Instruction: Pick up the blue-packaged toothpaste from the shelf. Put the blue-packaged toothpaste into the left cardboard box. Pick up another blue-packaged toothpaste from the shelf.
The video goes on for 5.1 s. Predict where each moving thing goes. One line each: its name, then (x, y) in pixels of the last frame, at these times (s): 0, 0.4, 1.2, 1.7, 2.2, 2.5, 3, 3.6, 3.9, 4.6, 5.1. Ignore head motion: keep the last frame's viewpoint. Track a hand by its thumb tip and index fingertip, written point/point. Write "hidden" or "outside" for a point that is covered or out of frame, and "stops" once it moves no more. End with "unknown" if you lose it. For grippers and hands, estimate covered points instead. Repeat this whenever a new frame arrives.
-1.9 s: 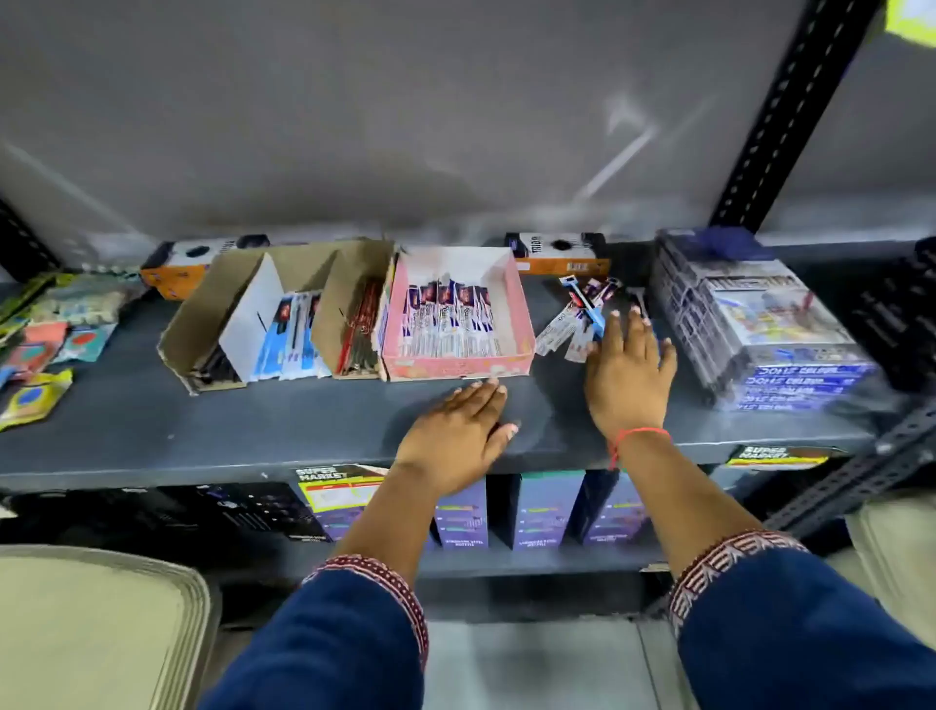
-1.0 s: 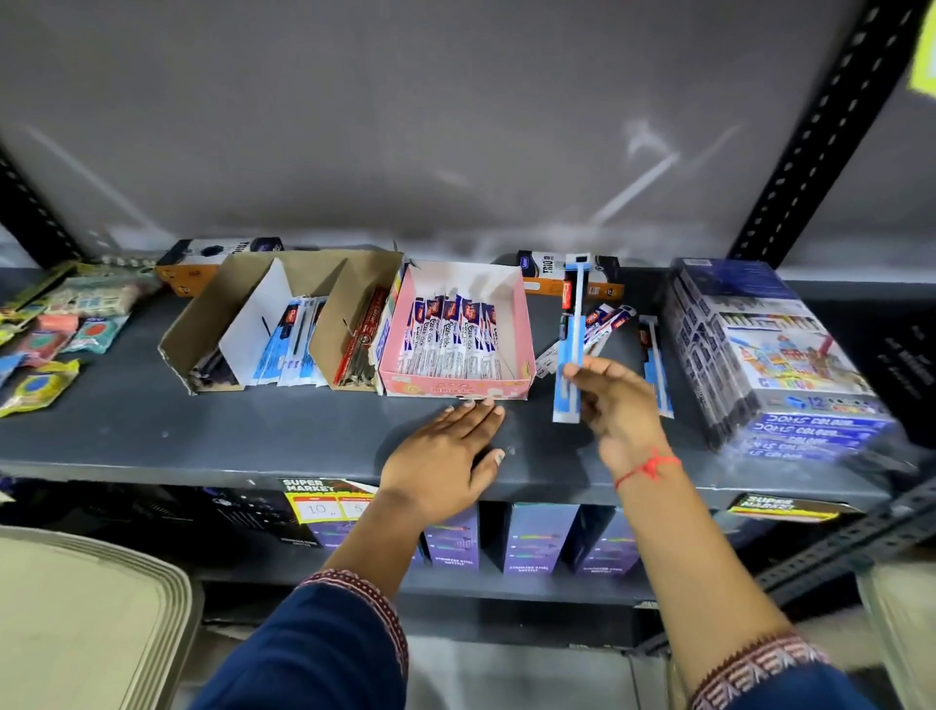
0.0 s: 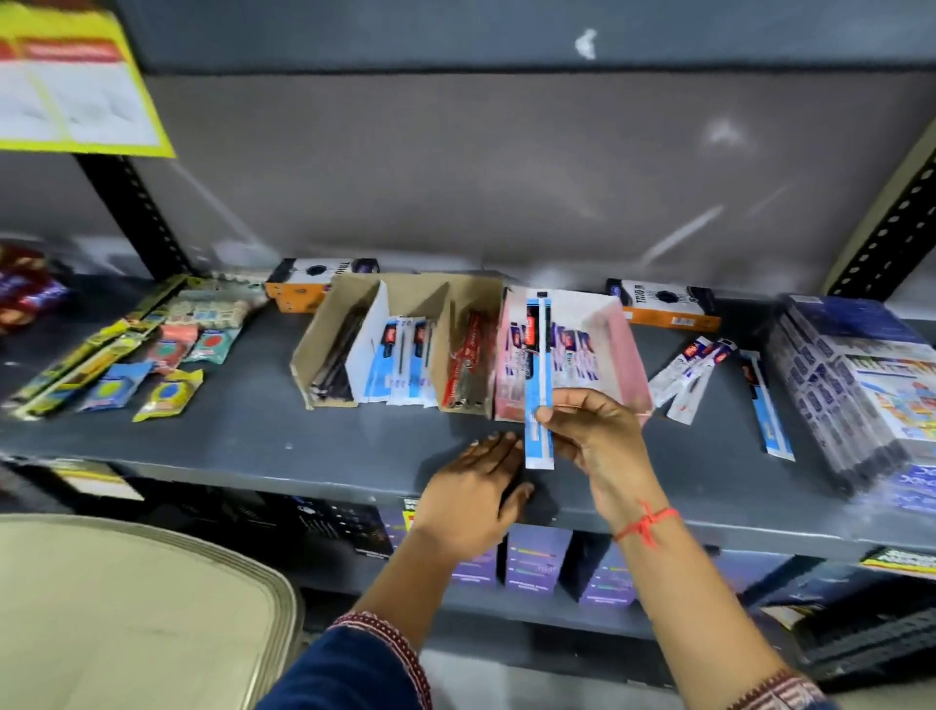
blue toothpaste packet: (538, 381) (402, 364) (395, 351) (384, 356) stops
blue toothpaste packet: (765, 405) (765, 405) (765, 405) (765, 405) (765, 405) (765, 405) (757, 394) (741, 410) (716, 385) (577, 405) (547, 392)
left hand: (524, 487)/(513, 469) (380, 453)/(379, 443) (370, 451)/(378, 437) (384, 455)/(379, 440) (557, 490)/(543, 477) (621, 466)/(609, 429) (611, 487)/(596, 471) (624, 479)/(611, 439) (621, 475)/(609, 435) (587, 460)/(585, 427) (561, 467)/(560, 437)
right hand: (532, 418)/(541, 404) (417, 392)/(401, 380) (400, 357)/(397, 354) (413, 357)/(399, 352) (634, 368)/(614, 341) (747, 414)/(761, 395) (762, 412)/(778, 409) (719, 427)/(732, 427) (701, 413)/(710, 405) (570, 436)/(578, 431) (545, 423)/(547, 417)

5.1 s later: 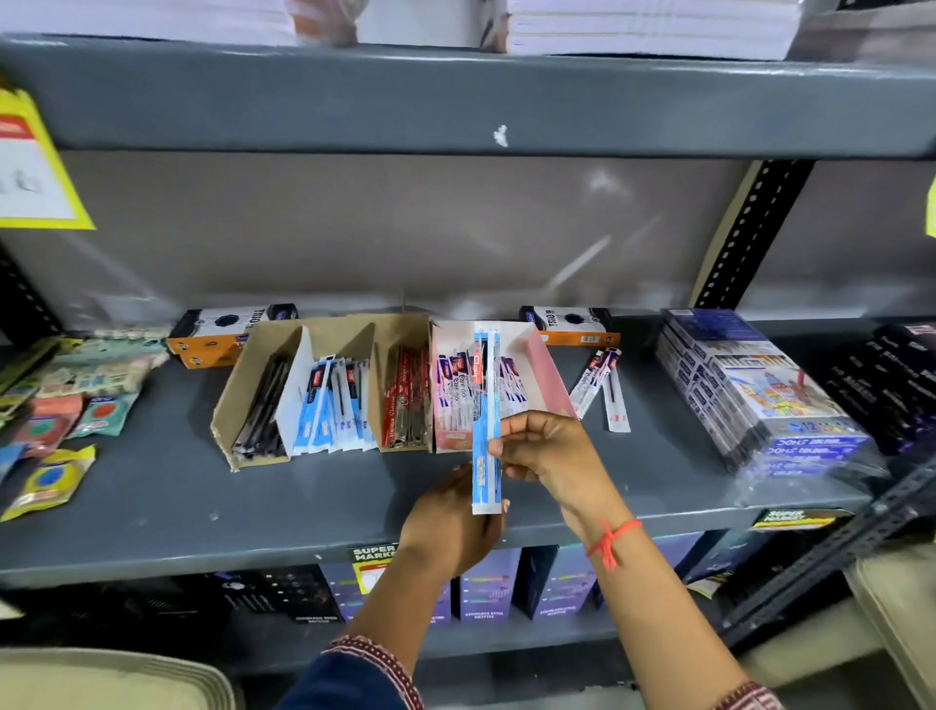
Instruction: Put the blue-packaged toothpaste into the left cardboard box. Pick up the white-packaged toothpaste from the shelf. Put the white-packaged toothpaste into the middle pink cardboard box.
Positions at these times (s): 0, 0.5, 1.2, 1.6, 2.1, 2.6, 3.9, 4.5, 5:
blue toothpaste packet: (486, 420) (337, 413) (312, 401) stops
white toothpaste packet: (614, 395) (614, 395) (614, 395) (614, 395) (614, 395) (614, 395) (643, 387) (518, 360) (487, 376)
left hand: (505, 489)/(500, 461) (335, 520)/(333, 512) (299, 517)/(300, 498) (301, 517)/(301, 494) (314, 514)/(302, 505) (471, 499)/(454, 504) (497, 490)/(480, 442) (486, 503)/(467, 491) (434, 488)/(421, 457)
right hand: (486, 450)/(489, 443) (344, 434)/(343, 414) (334, 397)/(330, 396) (336, 403)/(328, 401) (348, 401)/(323, 402) (492, 370)/(474, 357) (659, 417)/(661, 415) (527, 400)/(530, 386) (496, 422)/(509, 396)

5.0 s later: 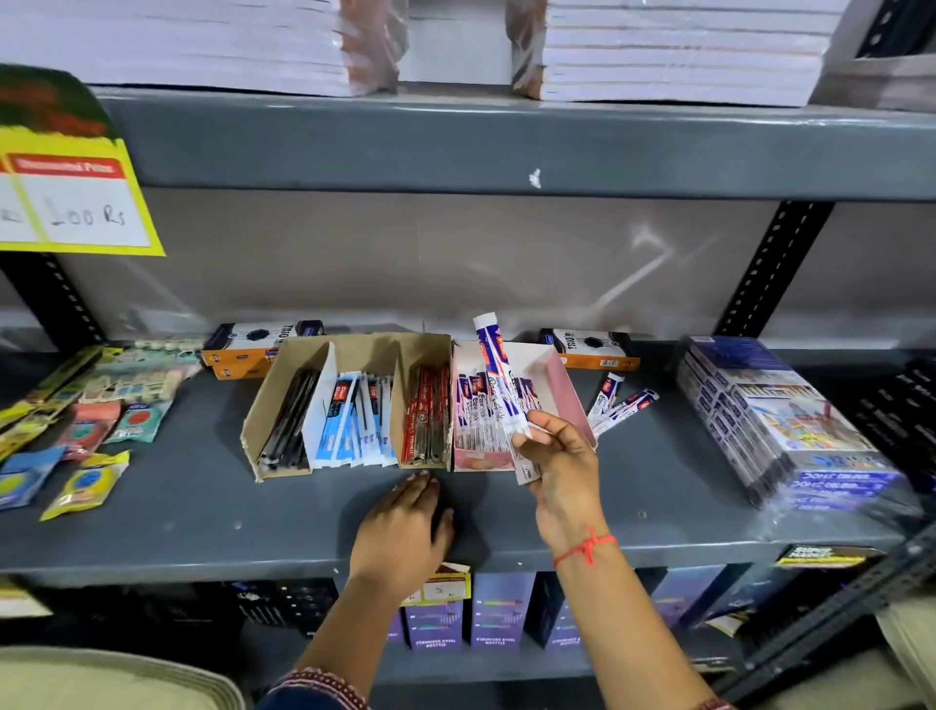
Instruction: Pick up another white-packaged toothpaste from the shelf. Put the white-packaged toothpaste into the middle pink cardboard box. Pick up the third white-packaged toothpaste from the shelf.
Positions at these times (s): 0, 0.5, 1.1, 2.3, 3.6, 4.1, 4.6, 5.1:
white toothpaste packet: (506, 397) (489, 381) (495, 395) hidden hidden hidden hidden hidden
white toothpaste packet: (622, 413) (622, 413) (622, 413) (623, 411) (638, 439) (575, 397) (549, 388) (530, 409)
left hand: (450, 507)/(438, 475) (448, 515)/(434, 507) (445, 520)/(433, 510) (548, 523)/(540, 505) (546, 527)/(538, 512) (549, 519)/(536, 497) (549, 525)/(540, 514) (547, 527)/(540, 508)
right hand: (514, 443)/(527, 418) (506, 402)/(507, 391) (501, 409)/(500, 404) (618, 414)/(635, 416) (642, 450)/(640, 456) (569, 427)/(581, 418) (543, 411)/(554, 397) (545, 414)/(531, 417)

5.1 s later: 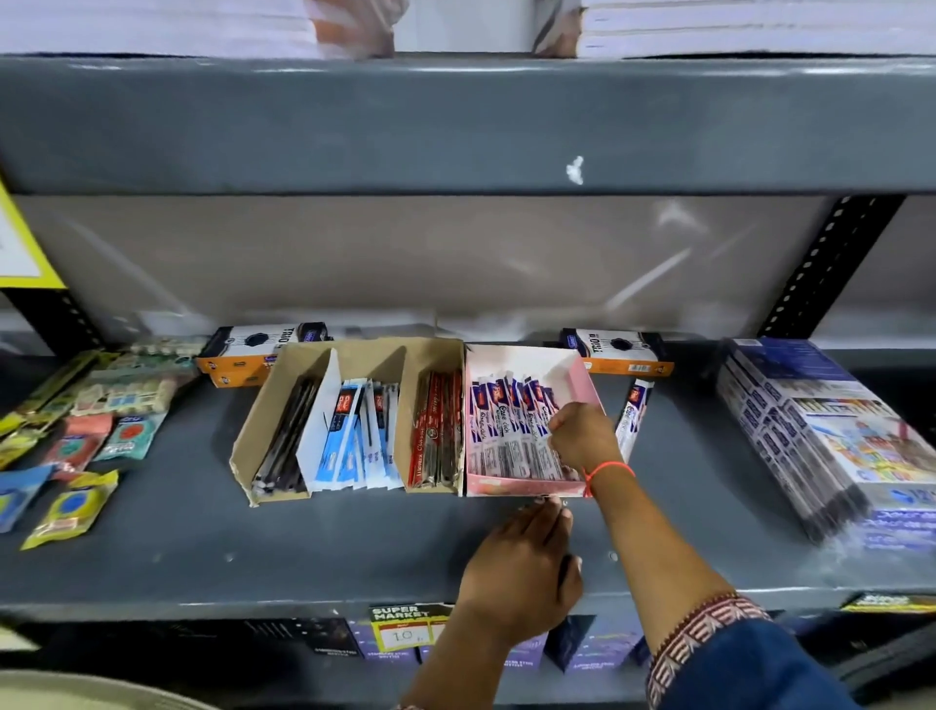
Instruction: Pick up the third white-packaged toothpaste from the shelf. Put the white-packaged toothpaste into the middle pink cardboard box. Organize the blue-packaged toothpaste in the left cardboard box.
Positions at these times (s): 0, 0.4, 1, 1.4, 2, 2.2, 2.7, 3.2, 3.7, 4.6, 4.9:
white toothpaste packet: (632, 417) (636, 417) (641, 416) (671, 376) (617, 391) (578, 411) (562, 422) (562, 422) (562, 422) hidden hidden
left hand: (572, 566)/(564, 539) (577, 569)/(570, 544) (578, 570)/(570, 548) (573, 573)/(560, 556) (580, 554)/(567, 495) (573, 571)/(563, 552) (574, 569)/(565, 548) (573, 567)/(563, 541) (578, 571)/(569, 558) (397, 573)/(399, 554) (304, 566)/(291, 542)
right hand: (568, 430)/(552, 432) (627, 399)/(619, 394) (640, 455)/(637, 452) (657, 420)/(665, 417) (613, 438)/(622, 432) (596, 440)/(588, 428) (596, 437)/(592, 429) (502, 446)/(514, 437) (473, 450)/(484, 429) (387, 458)/(378, 441) (362, 486)/(361, 467)

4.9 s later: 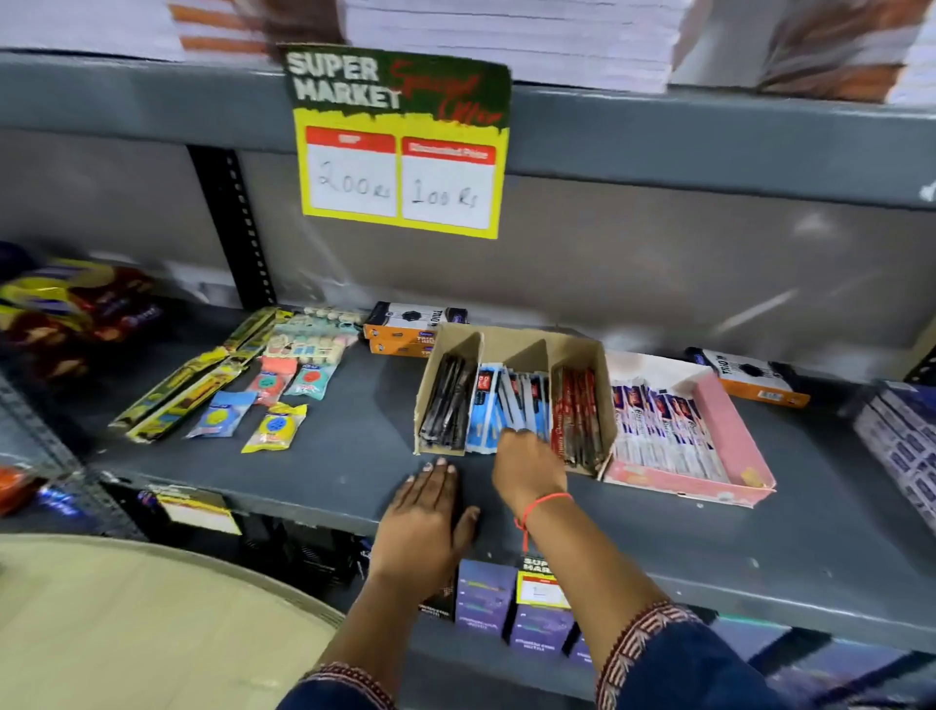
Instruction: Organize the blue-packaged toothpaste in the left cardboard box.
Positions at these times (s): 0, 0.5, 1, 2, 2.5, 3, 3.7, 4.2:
right hand: (519, 452)/(511, 438) (520, 442)/(515, 425) (530, 443)/(517, 433) (506, 439)/(507, 413) (512, 459)/(515, 412) (523, 447)/(518, 405) (526, 444)/(522, 416) (523, 449)/(508, 430)

